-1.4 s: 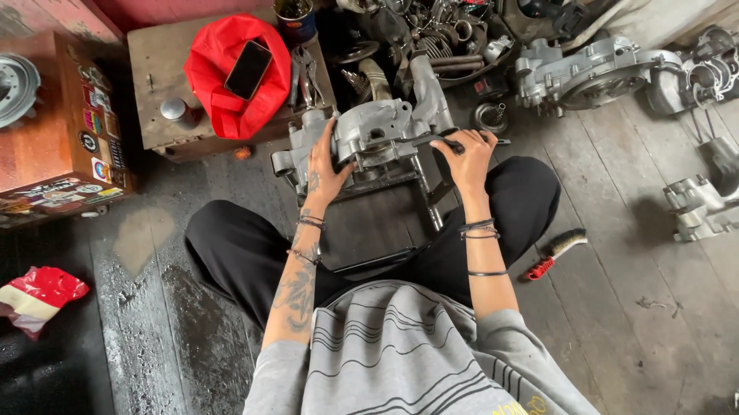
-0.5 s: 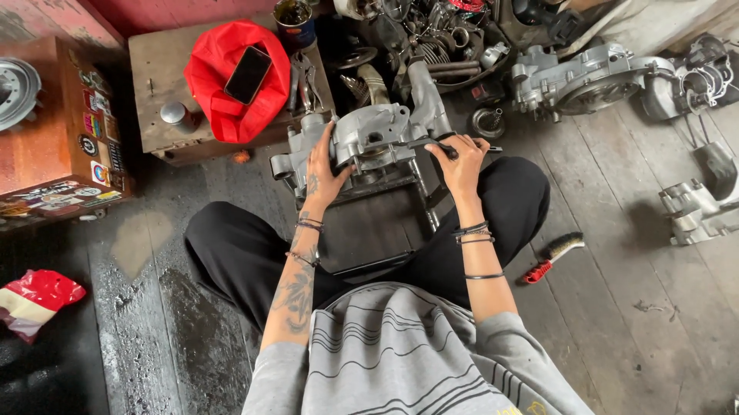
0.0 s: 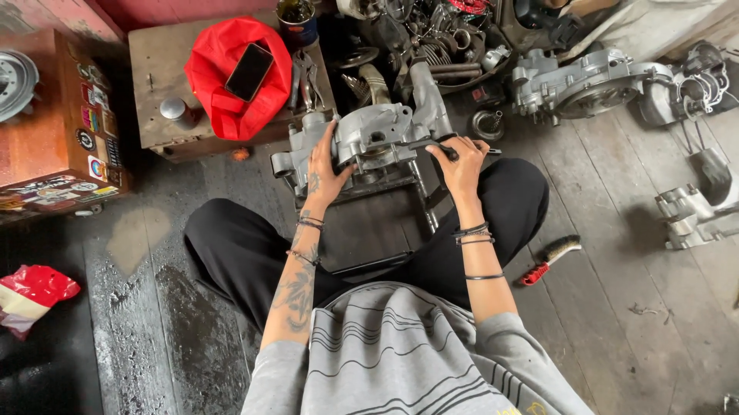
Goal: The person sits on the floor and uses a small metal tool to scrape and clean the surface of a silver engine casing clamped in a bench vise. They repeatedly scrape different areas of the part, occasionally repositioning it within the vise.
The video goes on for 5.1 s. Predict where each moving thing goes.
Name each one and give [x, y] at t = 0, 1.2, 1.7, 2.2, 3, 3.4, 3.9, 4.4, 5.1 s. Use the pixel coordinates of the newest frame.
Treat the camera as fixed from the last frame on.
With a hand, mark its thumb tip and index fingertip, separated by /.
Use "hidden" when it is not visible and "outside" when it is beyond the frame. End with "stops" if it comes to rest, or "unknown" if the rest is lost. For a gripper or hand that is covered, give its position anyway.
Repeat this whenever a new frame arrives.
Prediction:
flat metal scraper tool: [440, 146] [438, 148] [437, 148] [430, 148] [449, 139] [458, 133] [451, 119] stops
right hand: [427, 149]/[441, 149] [422, 151]/[438, 153] [424, 150]/[437, 152] [417, 151]/[432, 151] [455, 135]/[455, 147] [453, 125]/[459, 149] [432, 115]/[459, 126] [434, 109]/[460, 122] [432, 115]/[455, 124]

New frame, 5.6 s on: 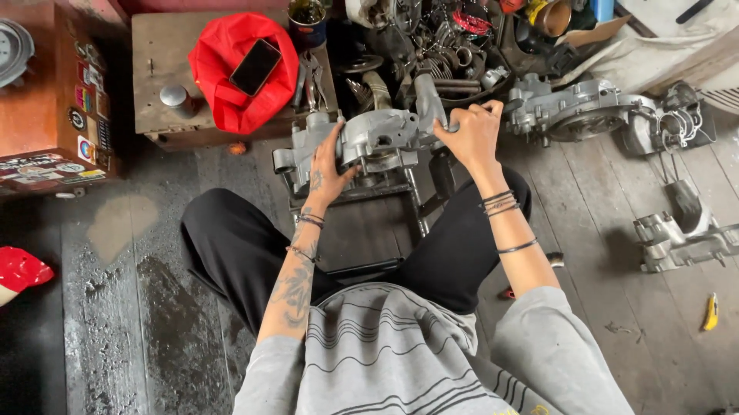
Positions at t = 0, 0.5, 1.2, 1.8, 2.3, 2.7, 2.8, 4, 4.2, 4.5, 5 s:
flat metal scraper tool: [451, 128] [450, 124] [450, 128] [448, 147] [446, 137] [443, 149] [444, 149] [428, 163] [412, 190] [409, 172] [408, 178]
right hand: [436, 123]/[454, 129] [438, 120]/[455, 126] [437, 124]/[456, 134] [449, 158]/[442, 143] [445, 142]/[437, 131] [443, 153]/[436, 142] [446, 158]/[437, 146] [426, 166]/[424, 151] [413, 174]/[410, 158] [410, 158]/[409, 144] [408, 172]/[409, 158]

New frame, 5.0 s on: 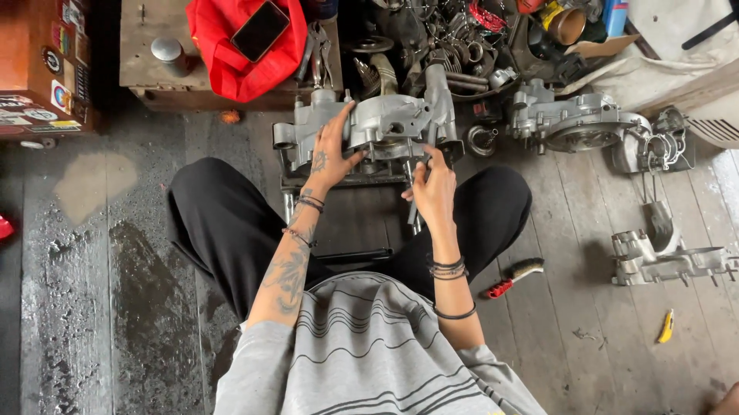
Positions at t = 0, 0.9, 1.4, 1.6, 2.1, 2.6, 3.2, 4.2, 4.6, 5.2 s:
flat metal scraper tool: [421, 172] [420, 172] [427, 164] [424, 161] [421, 168] [429, 159] [429, 160] [529, 92] [551, 119] [539, 149]
left hand: [366, 152]/[352, 103] [366, 153]/[351, 103] [365, 152]/[351, 102] [364, 152]/[351, 103] [364, 151]/[351, 103] [365, 151]/[351, 102] [366, 150]/[351, 101] [368, 150]/[353, 101] [441, 97]/[425, 94] [391, 108]/[402, 65]
right hand: [423, 165]/[424, 150] [424, 162]/[421, 148] [431, 154]/[430, 157] [428, 149]/[431, 155] [426, 158]/[428, 165] [433, 144]/[436, 152] [430, 143]/[436, 148] [534, 95]/[528, 84] [554, 122]/[545, 114] [545, 157]/[540, 154]

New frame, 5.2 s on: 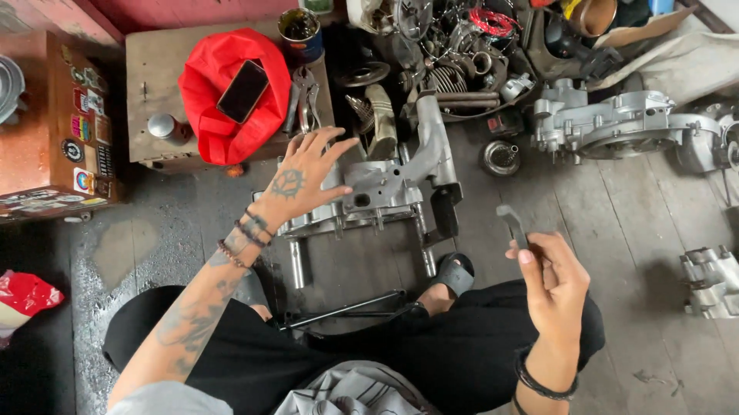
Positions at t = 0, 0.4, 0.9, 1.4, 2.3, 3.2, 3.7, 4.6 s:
flat metal scraper tool: [518, 234] [383, 183] [403, 198] [414, 199] [418, 192] [395, 159] [403, 155] [402, 155]
left hand: [352, 190]/[357, 145] [332, 203]/[335, 193] [336, 204]/[359, 173] [324, 187]/[339, 167] [338, 220]/[345, 192] [357, 220]/[369, 176] [355, 215]/[365, 183] [356, 213]/[354, 185]
right hand: [526, 246]/[521, 239] [399, 196]/[387, 179] [412, 207]/[408, 200] [419, 207]/[419, 202] [421, 208]/[418, 195] [387, 166]/[393, 159] [406, 151]/[427, 138] [393, 166]/[412, 145]

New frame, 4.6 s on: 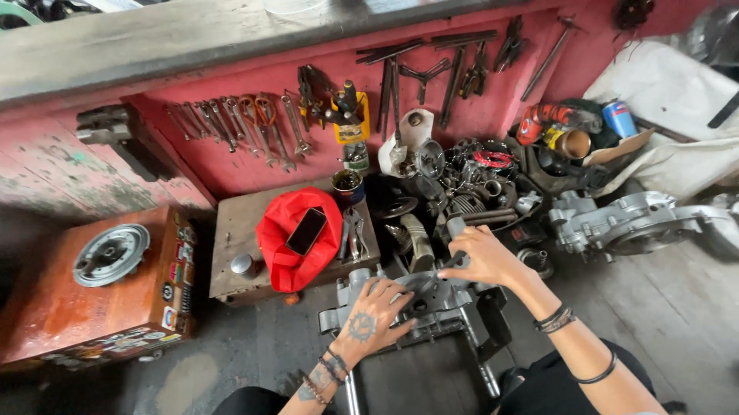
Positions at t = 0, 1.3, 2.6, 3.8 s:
flat metal scraper tool: [446, 266] [460, 259] stops
left hand: [417, 318]/[412, 295] [397, 330]/[394, 291] [394, 352]/[398, 293] [389, 354]/[394, 297]
right hand: [440, 276]/[452, 258] [465, 258]/[480, 242] [469, 258]/[495, 249] [465, 261]/[493, 255]

